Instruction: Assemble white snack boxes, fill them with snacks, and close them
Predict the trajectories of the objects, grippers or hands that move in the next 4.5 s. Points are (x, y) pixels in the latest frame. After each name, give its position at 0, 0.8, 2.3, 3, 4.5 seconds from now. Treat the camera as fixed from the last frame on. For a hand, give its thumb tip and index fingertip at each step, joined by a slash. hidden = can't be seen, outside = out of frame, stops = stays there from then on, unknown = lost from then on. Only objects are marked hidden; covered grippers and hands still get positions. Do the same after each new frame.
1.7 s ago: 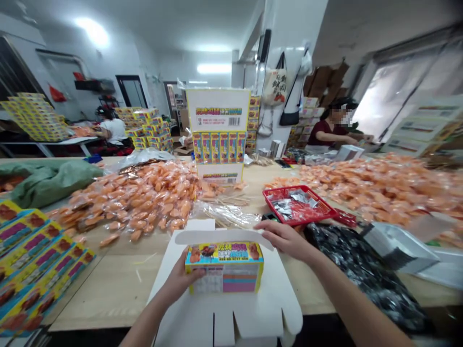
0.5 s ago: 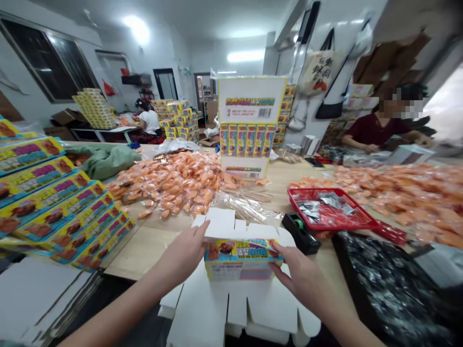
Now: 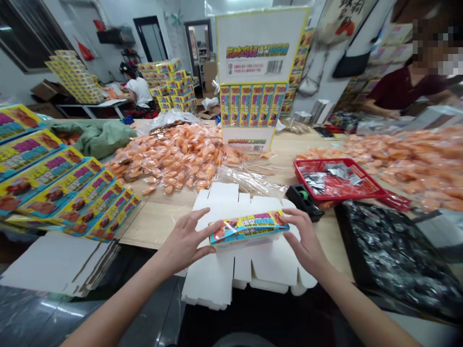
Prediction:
colorful printed snack box: (248, 229) (268, 225) (262, 223) (251, 224) (255, 227)
left hand: (215, 246)/(220, 223) (247, 229)/(271, 217) (255, 232)/(267, 226) (272, 226)/(271, 217) (227, 239)/(237, 234)
right hand: (280, 225)/(280, 218) (314, 202)/(316, 205) (310, 228)/(299, 222) (277, 234)/(279, 211) (290, 241)/(286, 225)

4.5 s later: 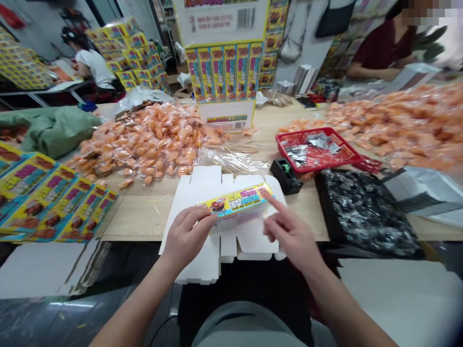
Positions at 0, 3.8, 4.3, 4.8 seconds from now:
folding snack box with white interior: hidden (227, 239) (256, 221) (259, 216)
left hand: (206, 222)/(215, 217) (205, 193)/(202, 185) (208, 182)/(215, 188) (222, 194)/(218, 191)
right hand: (268, 216)/(265, 201) (240, 162)/(228, 170) unknown

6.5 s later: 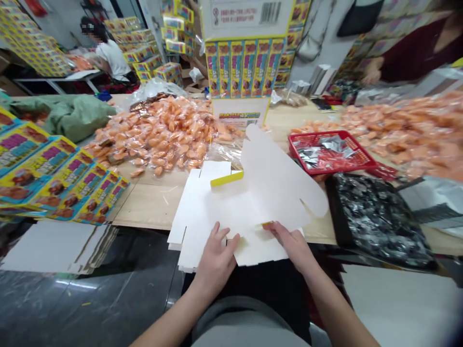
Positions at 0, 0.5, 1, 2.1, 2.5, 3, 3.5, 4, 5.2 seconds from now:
folding snack box with white interior: (246, 202) (249, 199) (244, 199) (201, 198) (210, 203) (226, 202) (227, 204) (237, 205) (249, 205)
wrapped wooden skewer: hidden hidden hidden hidden (252, 153) (281, 172) (229, 198) (260, 207) (260, 207)
small foil tray: hidden hidden hidden hidden hidden hidden hidden (448, 199) (238, 207)
left hand: (228, 250)/(239, 238) (234, 232)/(234, 224) (230, 228)/(232, 229) (219, 231)/(224, 227) (214, 228)/(227, 221) (237, 229)/(245, 225) (232, 230)/(228, 214) (244, 234)/(244, 232) (249, 238)/(241, 221)
right hand: (275, 221)/(266, 225) (266, 224)/(269, 214) (259, 250)/(256, 254) (261, 161)/(261, 161) (261, 159)/(262, 160) (296, 198)/(294, 189) (244, 222)/(241, 212) (447, 199)/(438, 203) (288, 204)/(283, 202)

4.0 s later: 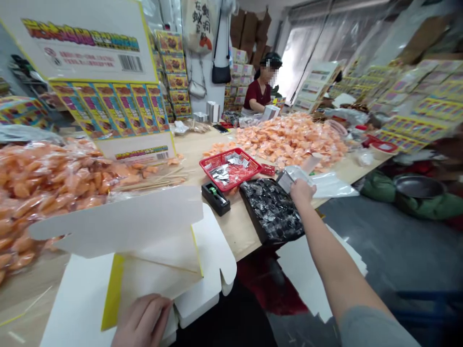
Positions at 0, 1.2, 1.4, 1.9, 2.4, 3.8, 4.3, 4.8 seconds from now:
folding snack box with white interior: (152, 270) (171, 258) (163, 256) stops
small foil tray: (295, 179) (163, 264) (152, 269) stops
wrapped black round candy: hidden (204, 238) (189, 265) stops
wrapped orange drumstick candy: hidden hidden hidden outside (147, 258) hidden hidden hidden
left hand: (166, 308)/(167, 303) (173, 309)/(162, 289) (80, 295)/(87, 287) outside (94, 294)/(95, 266) unknown
right hand: (294, 182)/(293, 185) (203, 239)/(200, 238) (186, 247)/(186, 253) (180, 250)/(173, 249) (150, 270)/(137, 269) (218, 166)/(218, 168) unknown

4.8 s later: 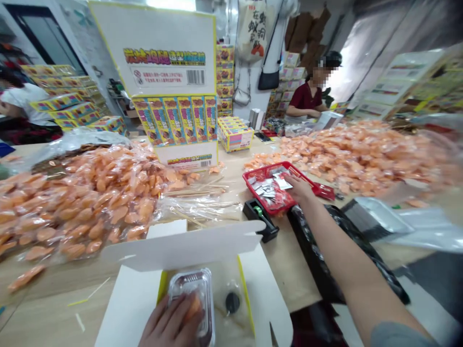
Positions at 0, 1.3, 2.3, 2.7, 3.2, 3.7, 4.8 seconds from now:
silver seasoning sachet: (284, 181) (216, 280) stops
wrapped orange drumstick candy: hidden hidden hidden (196, 178) (194, 179) (203, 188) hidden
right hand: (278, 175)/(278, 179) (241, 199)/(237, 198) (193, 176)/(192, 174) (201, 177)/(202, 178) (197, 178)/(201, 179) (210, 185)/(208, 182) (233, 197)/(233, 192)

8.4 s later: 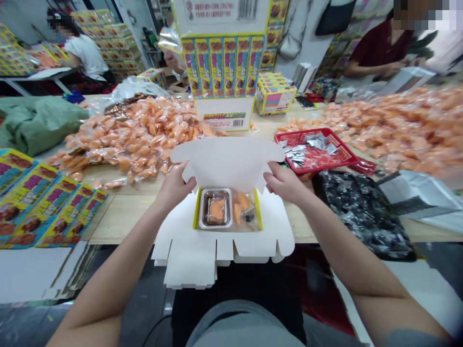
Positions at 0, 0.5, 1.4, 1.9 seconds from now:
folding snack box with white interior: (228, 202) (227, 219) (224, 199) (224, 205)
left hand: (192, 178)/(192, 170) (200, 236)/(202, 208) (205, 202)/(193, 180) (182, 187)/(194, 186)
right hand: (265, 173)/(260, 174) (254, 237)/(254, 212) (257, 184)/(254, 183) (252, 200)/(248, 186)

